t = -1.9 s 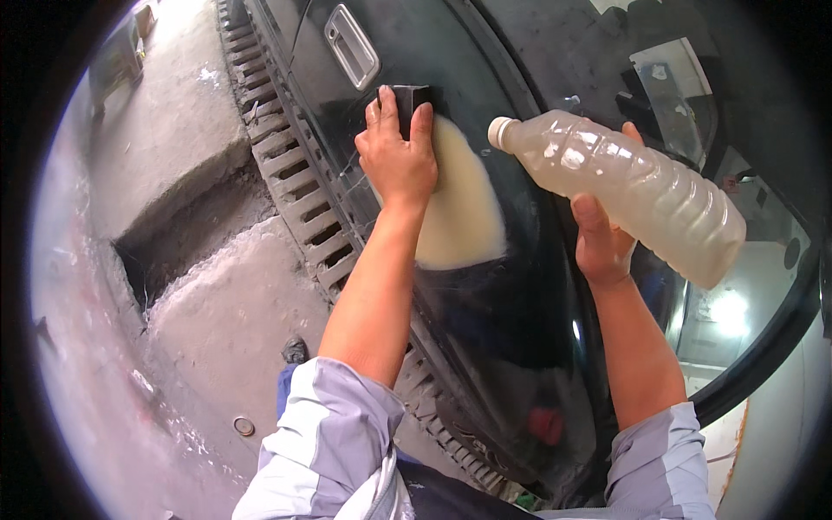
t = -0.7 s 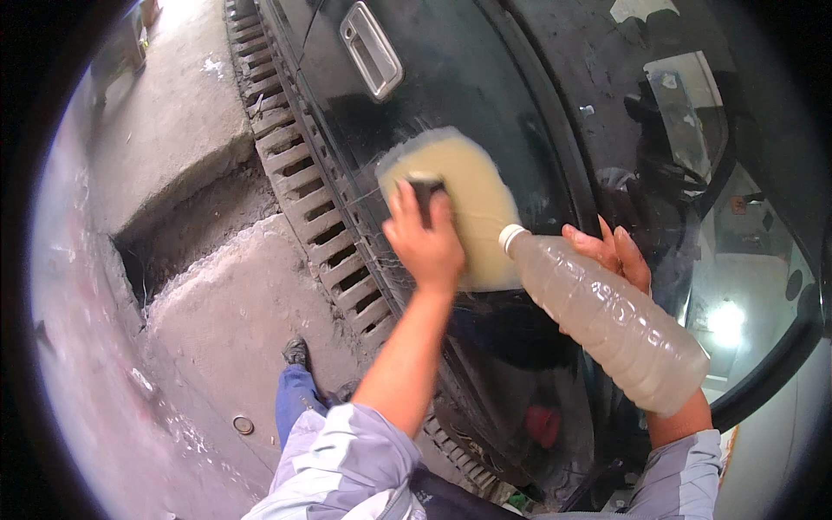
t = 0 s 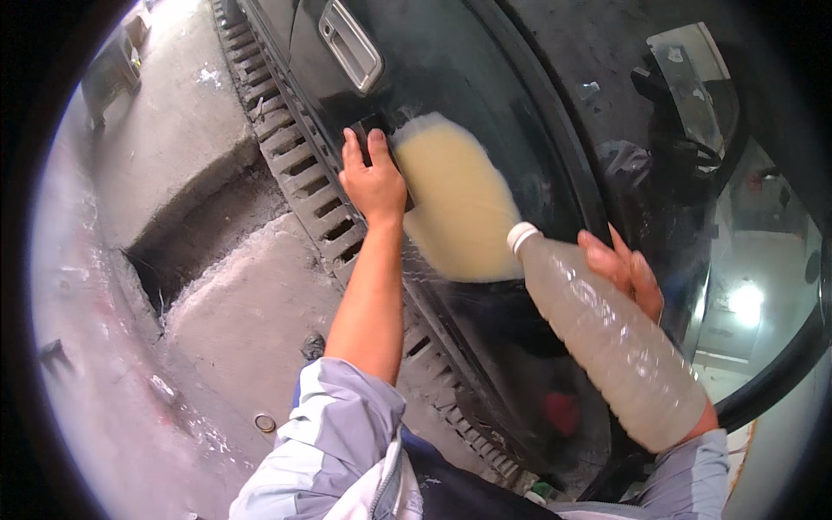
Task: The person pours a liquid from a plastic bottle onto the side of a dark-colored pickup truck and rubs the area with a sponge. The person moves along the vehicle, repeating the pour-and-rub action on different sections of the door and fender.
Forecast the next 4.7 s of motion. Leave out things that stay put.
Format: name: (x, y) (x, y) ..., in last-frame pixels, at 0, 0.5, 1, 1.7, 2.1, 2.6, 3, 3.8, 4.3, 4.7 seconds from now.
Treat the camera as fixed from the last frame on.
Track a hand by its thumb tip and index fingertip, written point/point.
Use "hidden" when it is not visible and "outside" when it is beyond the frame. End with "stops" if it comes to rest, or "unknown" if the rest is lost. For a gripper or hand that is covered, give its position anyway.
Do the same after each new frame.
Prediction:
clear plastic bottle with white cap: (608, 335) (618, 327) (612, 329) (627, 325) (628, 321) (630, 323) (631, 322) (659, 368) (713, 437) (723, 382)
black sanding sponge block: (377, 153) (379, 157) (372, 162) (434, 255) (424, 244) (422, 242) (395, 207) (405, 206) (445, 177) (467, 203)
left hand: (389, 143)/(359, 135) (387, 146)/(358, 139) (381, 156)/(353, 148) (445, 250)/(410, 230) (432, 237)/(399, 217) (430, 232)/(396, 212) (411, 216)/(380, 197) (423, 206)/(389, 190) (465, 180)/(421, 156) (485, 199)/(440, 172)
right hand: (616, 285)/(584, 260) (648, 248)/(587, 237) (610, 315)/(613, 245) (661, 252)/(612, 238) (661, 248)/(612, 232) (665, 246)/(614, 227) (668, 251)/(613, 231) (603, 355)/(676, 268) (664, 448)/(750, 357) (701, 424)/(755, 301)

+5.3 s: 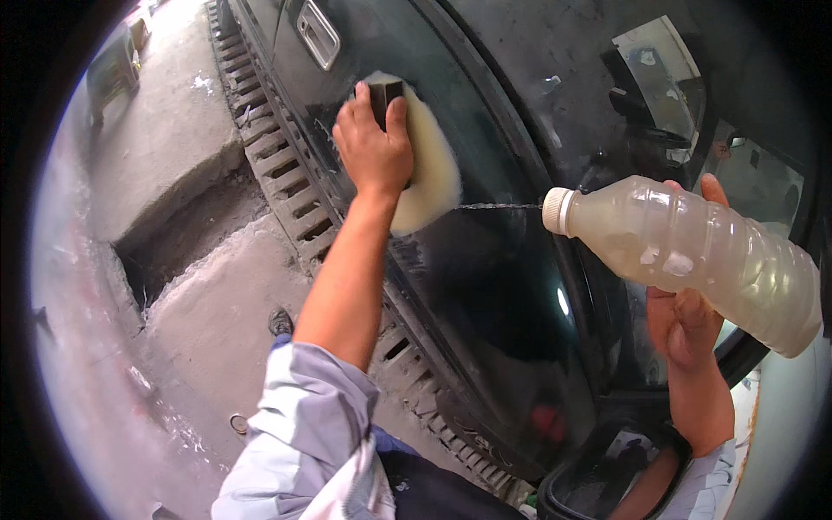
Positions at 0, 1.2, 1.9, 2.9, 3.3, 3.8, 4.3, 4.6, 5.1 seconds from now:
clear plastic bottle with white cap: (686, 253) (685, 256) (672, 244) (677, 261) (680, 256) (683, 256) (747, 284) (726, 263) (702, 256)
black sanding sponge block: (386, 108) (429, 162) (373, 121) (370, 138) (343, 109) (345, 125) (397, 128) (372, 88) (391, 98)
left hand: (408, 116)/(371, 95) (436, 147)/(399, 124) (388, 120)/(358, 110) (374, 123)/(346, 115) (345, 97)/(323, 98) (360, 117)/(332, 113) (405, 119)/(372, 104) (389, 83)/(353, 71) (403, 128)/(383, 88)
right hand: (689, 309)/(698, 187) (688, 305)/(691, 195) (661, 299)/(670, 187) (627, 308)/(684, 191) (637, 301)/(678, 188) (670, 310)/(683, 184) (735, 372)/(761, 194) (715, 351)/(740, 190) (677, 319)/(707, 187)

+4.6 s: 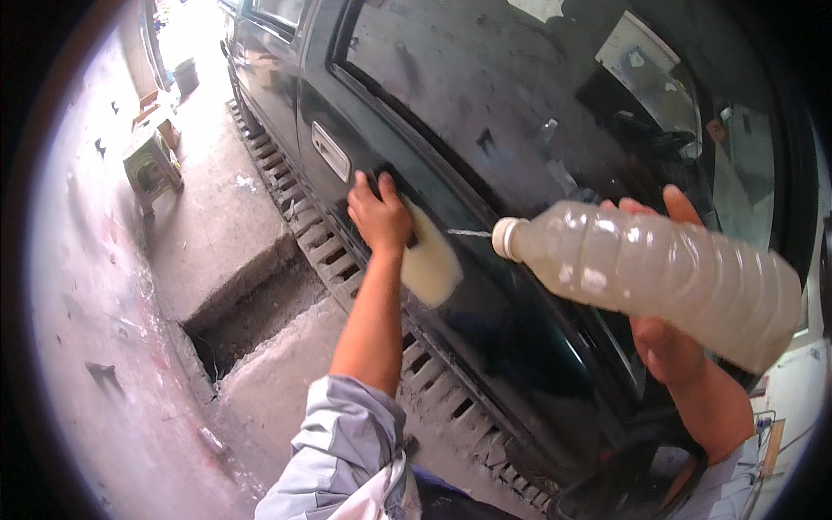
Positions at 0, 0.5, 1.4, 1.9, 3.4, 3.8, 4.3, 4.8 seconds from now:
clear plastic bottle with white cap: (650, 272) (633, 272) (640, 275) (642, 277) (648, 287) (644, 294) (634, 299) (628, 296)
black sanding sponge block: (383, 190) (398, 197) (441, 236) (450, 248) (422, 211) (457, 244) (452, 242) (442, 243)
left hand: (395, 184)/(366, 177) (414, 219)/(389, 191) (440, 241)/(416, 211) (458, 256)/(431, 226) (433, 225)/(407, 198) (457, 259)/(433, 228) stops
right hand: (644, 358)/(667, 189) (611, 336)/(634, 203) (635, 329)/(651, 191) (638, 344)/(658, 198) (655, 396)/(673, 196) (644, 387)/(662, 204) (638, 373)/(659, 205) (633, 377)/(653, 203)

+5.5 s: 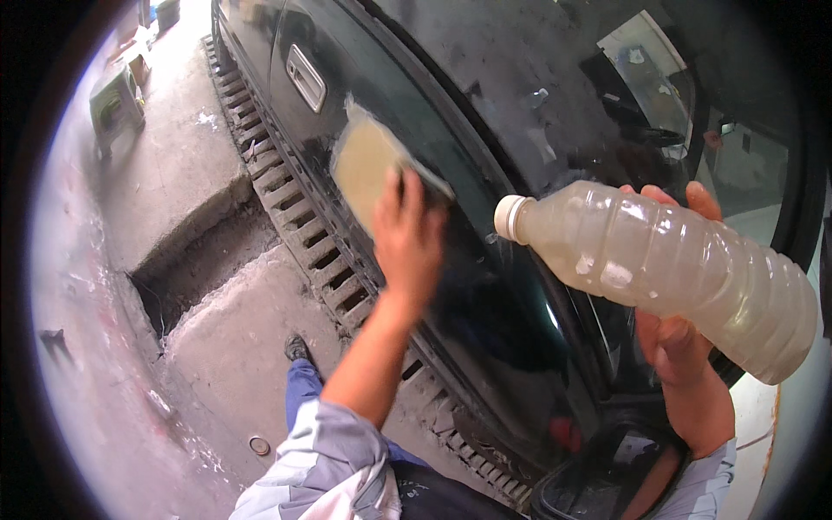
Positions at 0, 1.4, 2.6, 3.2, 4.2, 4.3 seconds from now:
black sanding sponge block: (426, 187) (432, 249) (348, 151) (373, 179) (393, 209) (390, 208)
left hand: (436, 210)/(411, 171) (440, 254)/(419, 220) (361, 142)/(335, 130) (376, 170)/(349, 158) (392, 192)/(366, 181) (401, 204)/(373, 190)
right hand: (677, 350)/(683, 182) (654, 363)/(671, 191) (608, 317)/(675, 196) (604, 327)/(668, 195) (595, 324)/(656, 200) (593, 325)/(654, 202)

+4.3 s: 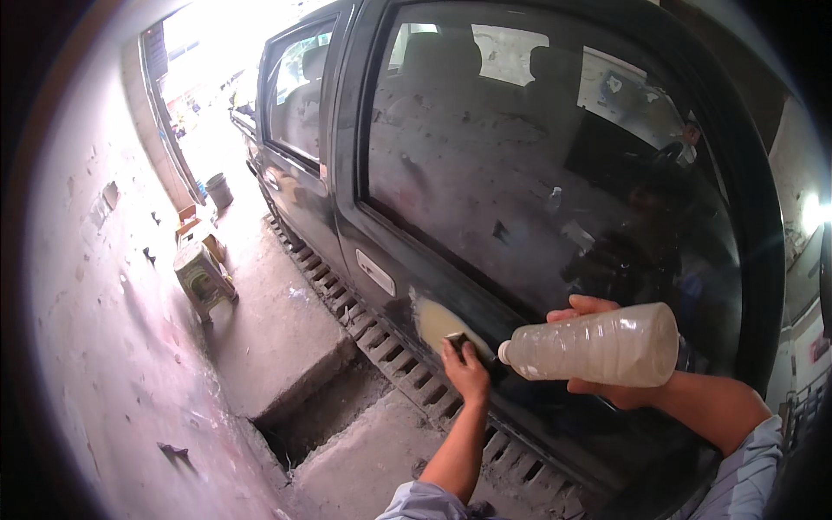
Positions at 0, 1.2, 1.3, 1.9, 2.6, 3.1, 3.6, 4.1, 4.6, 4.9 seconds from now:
clear plastic bottle with white cap: (590, 348) (581, 344) (591, 342) (466, 241) (478, 280) (478, 277) stops
black sanding sponge block: (459, 348) (399, 325) (450, 337) (443, 341) (442, 340) (435, 324) (419, 291) (430, 309) (458, 340) (420, 319)
left hand: (465, 343)/(444, 339) (401, 317)/(391, 317) (448, 327)/(432, 323) (454, 344)/(429, 332) (453, 349)/(431, 330) (449, 331)/(424, 312) (433, 305)/(406, 286) (454, 320)/(426, 302) (475, 348)/(446, 331) (433, 323)/(408, 311)
right hand: (563, 392)/(570, 304) (566, 395)/(567, 294) (577, 385)/(581, 289) (465, 257)/(467, 201) (464, 301)/(499, 227) unknown

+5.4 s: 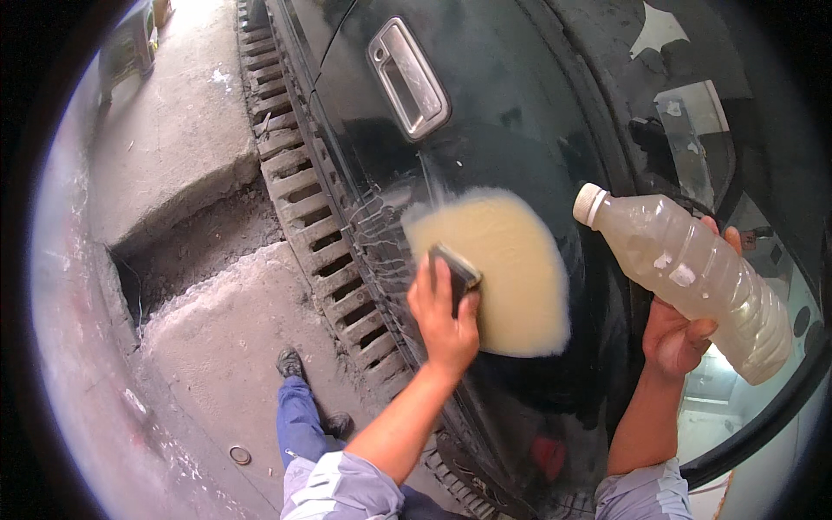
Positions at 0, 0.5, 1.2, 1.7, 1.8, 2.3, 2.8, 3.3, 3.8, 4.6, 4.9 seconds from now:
black sanding sponge block: (454, 278) (441, 256) (414, 246) (433, 284) (429, 278) (427, 267) (419, 258) (439, 305) (451, 328) (424, 277) (438, 306)
left hand: (469, 292)/(442, 255) (456, 267)/(423, 234) (430, 251)/(396, 228) (448, 288)/(414, 263) (447, 278)/(412, 254) (441, 272)/(408, 248) (433, 258)/(401, 237) (451, 306)/(419, 282) (467, 334)/(434, 311) (438, 284)/(404, 260) (454, 311)/(421, 288)

